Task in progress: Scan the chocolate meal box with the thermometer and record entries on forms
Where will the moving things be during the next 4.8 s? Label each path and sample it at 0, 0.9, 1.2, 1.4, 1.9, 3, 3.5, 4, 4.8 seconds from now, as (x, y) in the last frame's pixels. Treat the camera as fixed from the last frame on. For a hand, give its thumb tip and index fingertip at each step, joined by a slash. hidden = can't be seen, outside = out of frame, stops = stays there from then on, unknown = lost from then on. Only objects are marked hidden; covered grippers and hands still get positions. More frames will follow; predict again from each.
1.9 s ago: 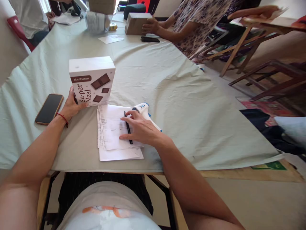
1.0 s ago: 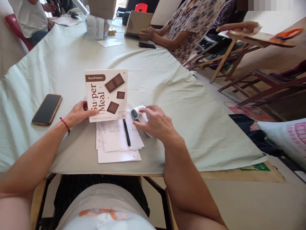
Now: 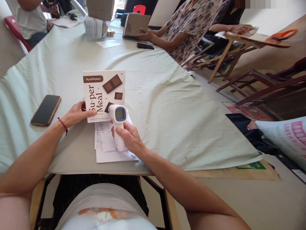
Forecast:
white Super Meal chocolate box: (104, 96) (105, 96) (104, 96) (105, 95) (105, 94) (90, 89) stops
white and blue infrared thermometer: (118, 124) (117, 124) (120, 123) (132, 120) (152, 112) (137, 121) stops
black pen: (124, 132) (124, 132) (124, 132) (124, 132) (124, 132) (122, 128) (124, 128) (124, 128) (131, 134)
left hand: (99, 113)/(94, 106) (99, 113)/(94, 106) (99, 113)/(94, 106) (98, 112)/(94, 105) (98, 111)/(94, 104) (77, 109)/(72, 98) unknown
right hand: (114, 128)/(112, 126) (112, 128)/(112, 128) (115, 128)/(113, 125) (124, 127)/(122, 122) (140, 119)/(136, 116) (121, 127)/(113, 122) (115, 126)/(115, 128) (109, 130)/(111, 126) (110, 132)/(113, 133)

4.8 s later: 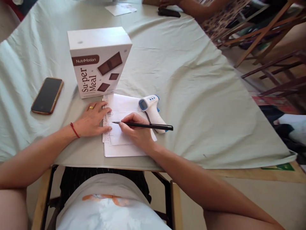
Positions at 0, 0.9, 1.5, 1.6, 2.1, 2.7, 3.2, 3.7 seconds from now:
black pen: (143, 126) (136, 127) (137, 127) stops

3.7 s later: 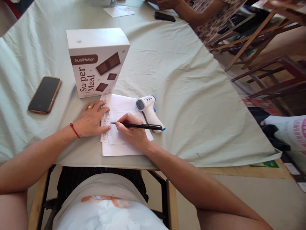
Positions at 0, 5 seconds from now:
black pen: (137, 126) (130, 107)
right hand: (118, 123)/(120, 126) (116, 135)/(117, 122)

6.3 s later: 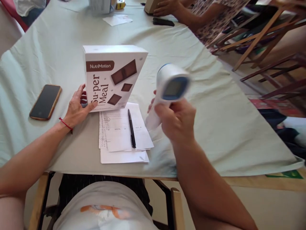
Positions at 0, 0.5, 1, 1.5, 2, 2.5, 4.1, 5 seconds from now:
white Super Meal chocolate box: (114, 79) (107, 77) (106, 77) (108, 78) (108, 75) (112, 78) (119, 84) (119, 84)
white and blue infrared thermometer: (166, 93) (122, 115) (121, 115) (122, 118) (143, 113) (160, 103) (153, 115) (153, 115)
black pen: (131, 129) (131, 129) (131, 129) (131, 129) (131, 129) (131, 129) (145, 131) (139, 136)
left hand: (97, 105)/(89, 85) (96, 100)/(93, 92) (100, 107)/(94, 93) (99, 106)/(95, 92) (97, 106)/(93, 90) (99, 108)/(93, 88) unknown
right hand: (151, 103)/(151, 101) (116, 120)/(120, 123) (113, 120)/(118, 123) (114, 124)/(114, 121) (135, 118)/(128, 116) (152, 114)/(164, 116) (119, 130)/(117, 129) (115, 132)/(114, 133)

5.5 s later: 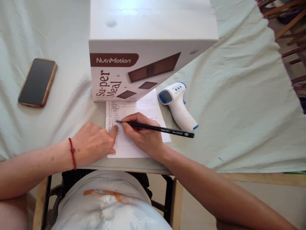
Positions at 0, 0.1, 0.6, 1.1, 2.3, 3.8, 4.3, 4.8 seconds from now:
right hand: (124, 123)/(123, 124) (124, 123)/(123, 124) (124, 124)/(123, 125) (126, 122)/(125, 123) (128, 122)/(126, 124) (147, 117)/(140, 110) (141, 120)/(139, 108) (135, 124)/(138, 107)

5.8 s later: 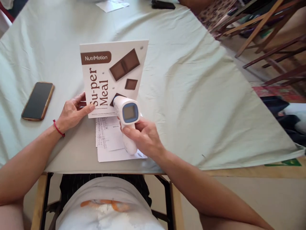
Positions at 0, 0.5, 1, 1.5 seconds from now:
white and blue infrared thermometer: (128, 120) (128, 119) (128, 119) (141, 120)
right hand: (121, 129)/(125, 131) (120, 128)/(124, 130) (119, 127)/(124, 129) (125, 137)/(126, 130)

